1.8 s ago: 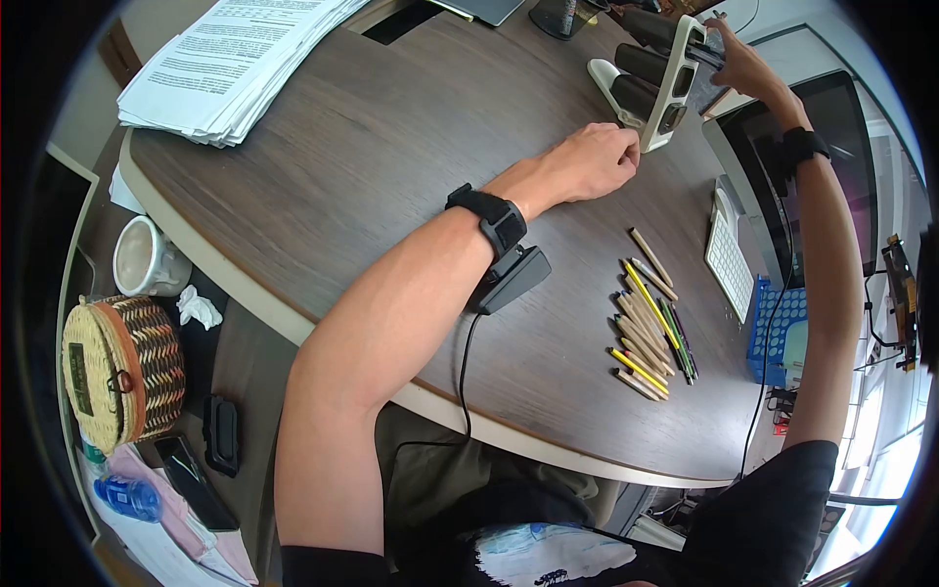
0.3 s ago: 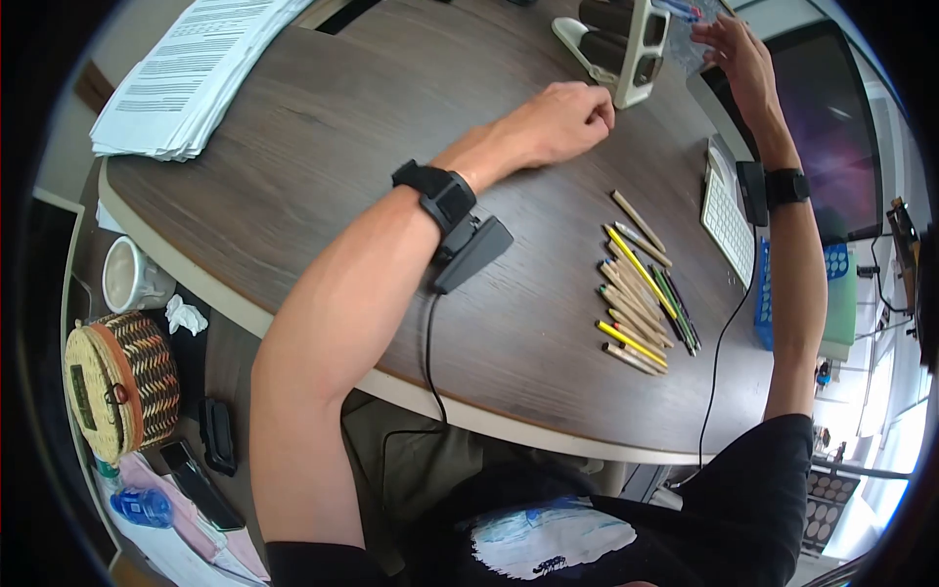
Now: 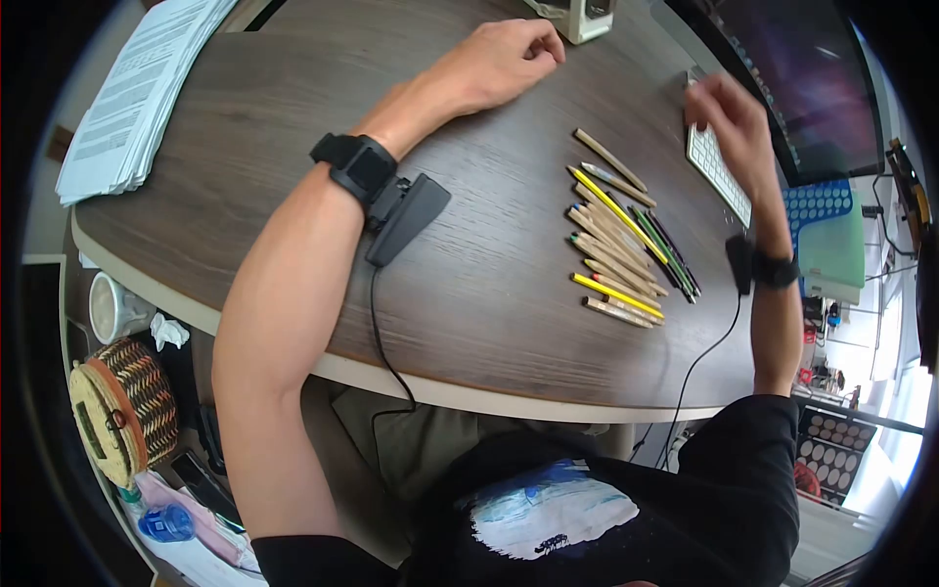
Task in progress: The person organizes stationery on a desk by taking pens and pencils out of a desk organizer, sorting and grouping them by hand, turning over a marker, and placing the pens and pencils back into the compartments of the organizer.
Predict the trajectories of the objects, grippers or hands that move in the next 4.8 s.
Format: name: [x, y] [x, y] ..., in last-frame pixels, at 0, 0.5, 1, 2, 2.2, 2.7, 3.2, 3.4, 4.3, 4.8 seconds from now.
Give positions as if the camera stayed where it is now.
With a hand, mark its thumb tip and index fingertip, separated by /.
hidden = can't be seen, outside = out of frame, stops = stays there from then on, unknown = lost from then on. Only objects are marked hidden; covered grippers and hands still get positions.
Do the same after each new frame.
bunch of long painted pencils: [654, 242] [654, 242] [655, 236] [685, 263] [688, 263] [686, 260] [686, 259] [681, 256] [657, 229] [756, 226]
yellow pencil: [616, 296] [616, 296] [616, 296] [616, 296] [616, 296] [616, 296] [620, 292] [624, 297] [585, 336] [623, 378]
left hand: [556, 59]/[552, 56] [550, 59]/[547, 61] [549, 57]/[548, 56] [535, 44]/[537, 41] [540, 50]/[540, 46] [585, 210]/[587, 190] [594, 302]/[611, 279] [597, 308]/[617, 289] [528, 388]/[539, 364] [598, 412]/[616, 386]
right hand: [689, 96]/[688, 102] [670, 272]/[678, 239] [683, 253]/[684, 241] [702, 283]/[711, 266] [702, 284]/[715, 264] [698, 282]/[709, 259] [694, 268]/[705, 253] [688, 265]/[701, 250] [675, 237]/[679, 227] [755, 234]/[759, 224]

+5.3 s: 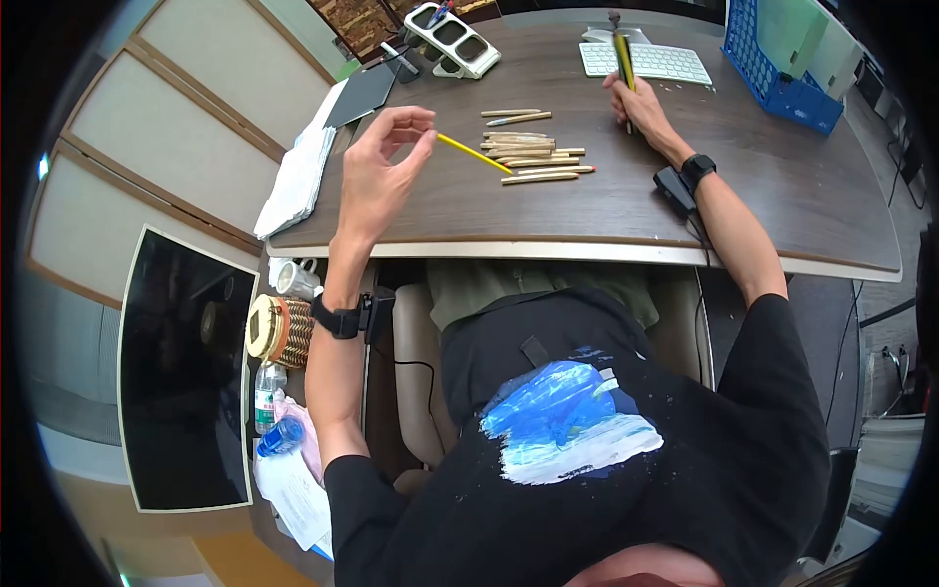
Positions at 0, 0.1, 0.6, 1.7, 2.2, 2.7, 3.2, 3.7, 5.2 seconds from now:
bunch of long painted pencils: [625, 70] [614, 70] [574, 86] [534, 73] [552, 83] [537, 110] [549, 53] [505, 20] hidden
yellow pencil: [474, 153] [490, 144] [565, 113] [546, 92] [553, 93] [541, 114] [555, 54] [510, 21] hidden
left hand: [433, 136]/[428, 118] [452, 121]/[446, 102] [538, 75]/[529, 66] [531, 28]/[547, 52] [570, 66]/[574, 91] [553, 118]/[552, 111] [343, 218]/[343, 209] [380, 124]/[386, 119] [410, 96]/[417, 94]
right hand: [612, 81]/[607, 83] [599, 82]/[594, 88] [561, 89]/[563, 110] [572, 80]/[546, 124] [570, 91]/[570, 125] [559, 98]/[557, 124] [575, 48]/[569, 66] [512, 11]/[508, 27] [542, 180]/[489, 128]

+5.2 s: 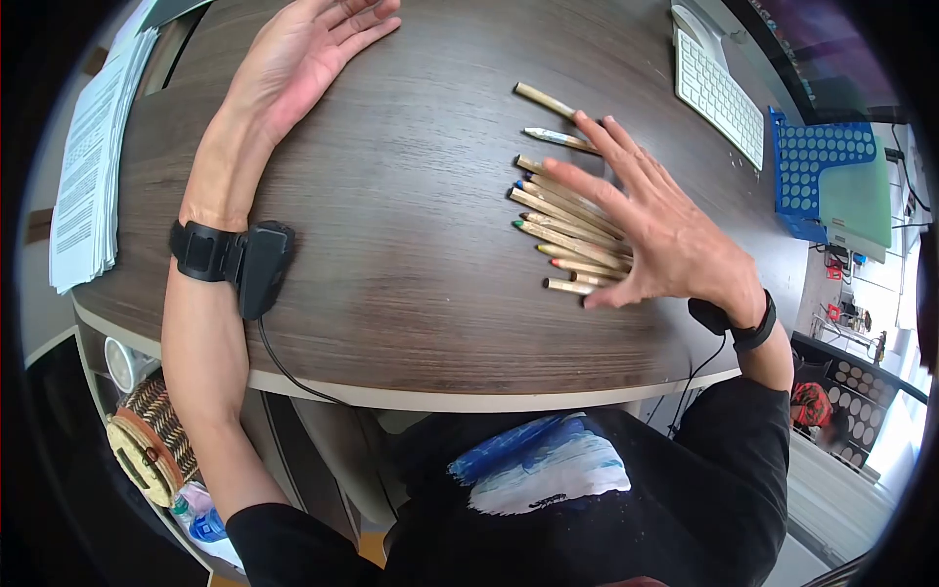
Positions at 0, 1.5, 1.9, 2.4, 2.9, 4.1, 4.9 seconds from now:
bunch of short natural wood pencils: [575, 217] [630, 147] [646, 137] [747, 104] [707, 113] outside outside
right hand: [597, 298]/[552, 166] [646, 185]/[637, 122] [643, 170]/[656, 135] [722, 82]/[733, 73] [672, 99]/[683, 96] outside outside

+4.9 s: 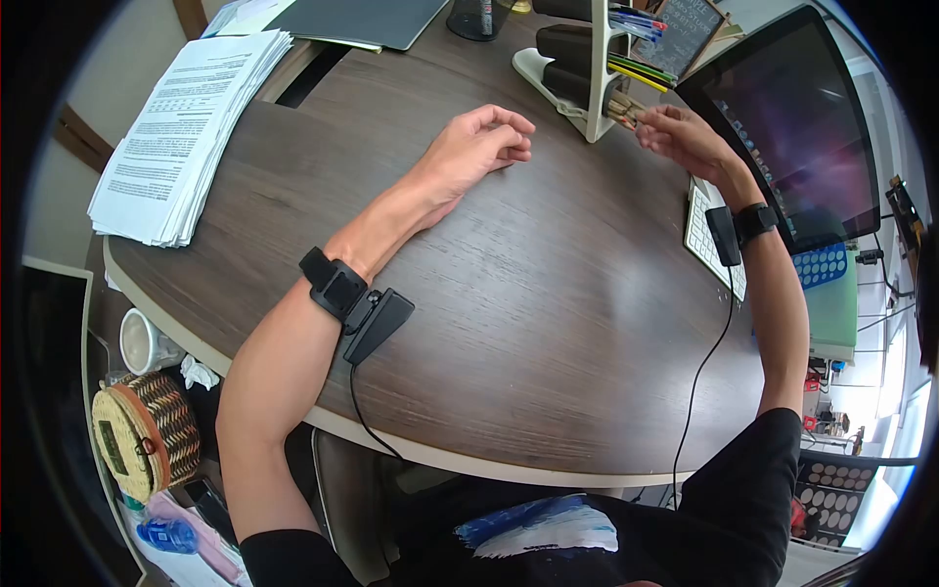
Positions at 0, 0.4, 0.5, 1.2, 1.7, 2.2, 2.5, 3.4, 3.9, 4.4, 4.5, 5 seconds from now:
left hand: [518, 129]/[531, 135] [519, 127]/[530, 135] [518, 127]/[529, 134] [521, 129]/[530, 134] [528, 132]/[532, 133] [517, 129]/[518, 121] [517, 131]/[518, 123] [511, 158]/[517, 148] [499, 148]/[501, 136] stops
right hand: [643, 107]/[636, 113] [659, 100]/[644, 115] [661, 100]/[647, 113] [658, 118]/[628, 128] [688, 249]/[687, 275] [682, 263]/[692, 291] [672, 268]/[684, 294] [665, 282]/[686, 298] stops

